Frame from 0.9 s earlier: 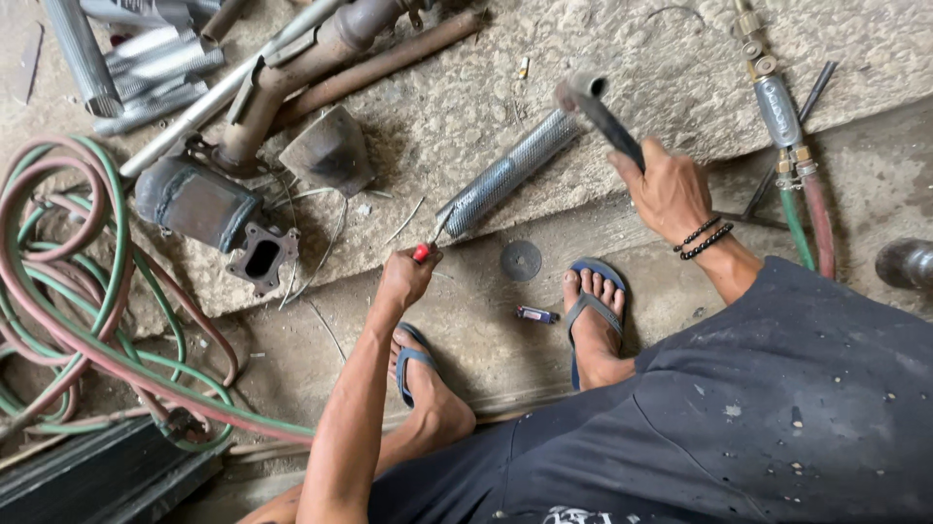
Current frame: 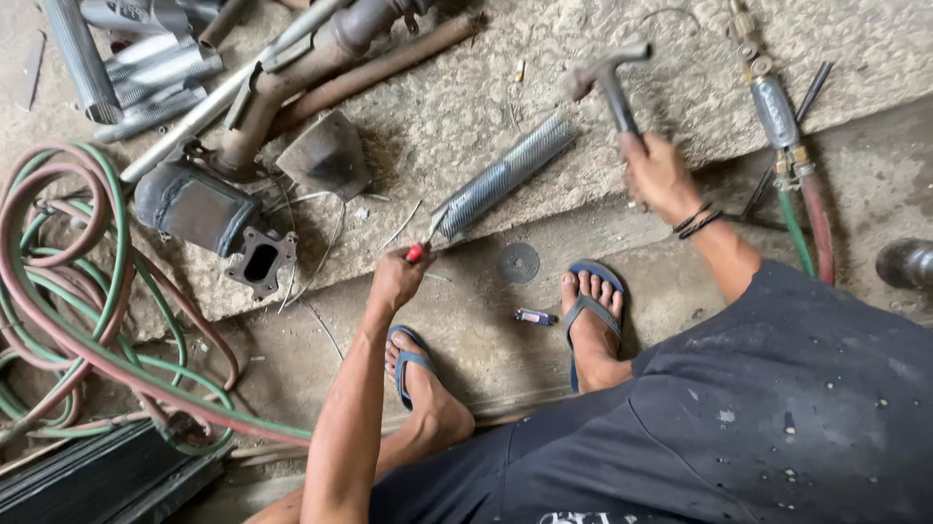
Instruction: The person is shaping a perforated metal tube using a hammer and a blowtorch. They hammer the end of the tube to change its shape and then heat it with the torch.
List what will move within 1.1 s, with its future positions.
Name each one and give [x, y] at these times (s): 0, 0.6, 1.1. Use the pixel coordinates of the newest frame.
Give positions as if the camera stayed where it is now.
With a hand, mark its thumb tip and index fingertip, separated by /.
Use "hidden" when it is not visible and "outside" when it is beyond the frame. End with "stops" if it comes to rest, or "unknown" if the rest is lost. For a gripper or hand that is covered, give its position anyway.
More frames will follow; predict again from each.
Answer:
claw hammer: [618, 105] [604, 120] [601, 111]
red-handled pliers: [423, 243] [413, 215] [409, 202]
perforated metal tube: [504, 175] [496, 146] [493, 136]
left hand: [438, 263]/[429, 267] [427, 241]/[417, 245] [417, 225]/[398, 234]
right hand: [626, 138]/[630, 164] [611, 138]/[601, 167] [610, 152]/[620, 134]

